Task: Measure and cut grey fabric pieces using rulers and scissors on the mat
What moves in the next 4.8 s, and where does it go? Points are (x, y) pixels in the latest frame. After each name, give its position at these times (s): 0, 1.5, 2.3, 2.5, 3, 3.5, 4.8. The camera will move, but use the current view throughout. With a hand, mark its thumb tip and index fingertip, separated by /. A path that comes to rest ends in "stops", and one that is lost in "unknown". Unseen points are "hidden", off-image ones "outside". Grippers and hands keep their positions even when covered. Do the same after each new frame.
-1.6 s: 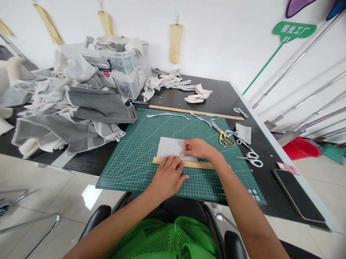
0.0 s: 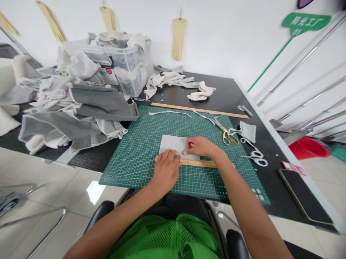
left hand: (180, 163)/(181, 159) (177, 159)/(182, 155) (195, 183)/(192, 162) (197, 190)/(193, 163) (202, 206)/(193, 163) stops

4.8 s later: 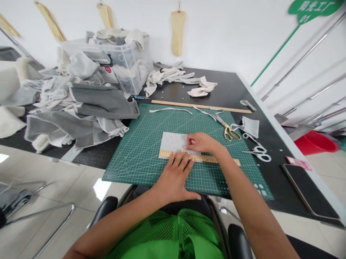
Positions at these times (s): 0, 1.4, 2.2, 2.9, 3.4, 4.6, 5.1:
small pink tailor's chalk: (192, 142) (192, 141) (192, 142) (192, 142) (192, 141) (196, 134) (201, 128)
right hand: (186, 148)/(190, 146) (185, 148)/(191, 146) (186, 148)/(191, 145) (185, 147)/(191, 146) (185, 147)/(191, 146) (193, 136)/(192, 137) (197, 124)/(198, 126)

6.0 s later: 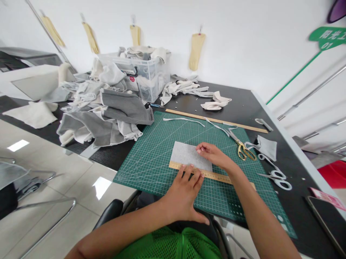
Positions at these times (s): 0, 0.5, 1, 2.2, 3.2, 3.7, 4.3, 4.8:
short wooden ruler: (209, 175) (208, 175) (207, 175) (211, 175) (209, 168) (211, 168) (208, 166) (208, 166)
small pink tailor's chalk: (202, 149) (201, 154) (202, 154) (218, 148) hidden hidden hidden hidden
left hand: (212, 225)/(204, 176) (212, 225)/(204, 176) (211, 226)/(203, 176) (215, 198)/(205, 179) (203, 168)/(205, 168) (204, 167)/(204, 170) (202, 168)/(204, 169) (200, 168)/(202, 169)
right hand: (198, 151)/(197, 152) (195, 156)/(194, 156) (195, 156)/(196, 158) (213, 149)/(212, 151) (212, 152)/(208, 154) (212, 152)/(208, 153) (208, 152)/(210, 157) (200, 186)/(196, 181)

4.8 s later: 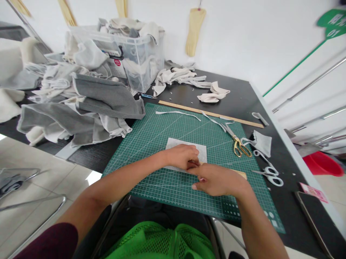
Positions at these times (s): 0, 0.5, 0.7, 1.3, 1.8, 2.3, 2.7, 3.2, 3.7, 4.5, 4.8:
short wooden ruler: (203, 165) (203, 163) (202, 161) (197, 154) (196, 153) (191, 147) stops
left hand: (195, 167)/(197, 168) (195, 163)/(196, 164) (194, 158)/(192, 159) (192, 153)/(186, 153) (197, 155)/(194, 153) (194, 150)/(190, 149) (194, 150)/(192, 149) (190, 148)/(193, 148) stops
right hand: (194, 189)/(191, 182) (195, 192)/(193, 184) (195, 192)/(188, 180) (197, 193)/(190, 181) (196, 193)/(191, 182) (196, 195)/(191, 181) stops

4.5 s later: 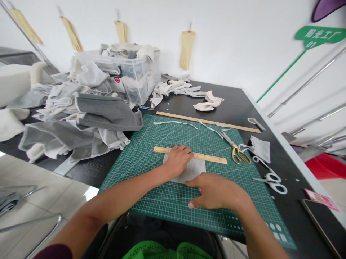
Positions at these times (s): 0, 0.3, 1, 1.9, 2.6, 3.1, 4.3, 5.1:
right hand: (192, 209)/(186, 190) (192, 209)/(186, 190) (191, 209)/(185, 187) (194, 201)/(188, 186) (207, 167)/(200, 166) (207, 168)/(200, 166) (212, 158)/(212, 158) (214, 161)/(214, 159)

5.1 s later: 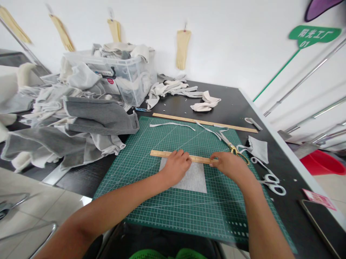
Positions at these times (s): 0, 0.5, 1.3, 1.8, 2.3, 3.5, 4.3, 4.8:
right hand: (212, 163)/(212, 161) (212, 164)/(212, 161) (213, 166)/(214, 162) (214, 164)/(214, 162) (214, 165)/(214, 162) (215, 164)/(214, 162) (220, 165)/(218, 161) (220, 165)/(218, 162)

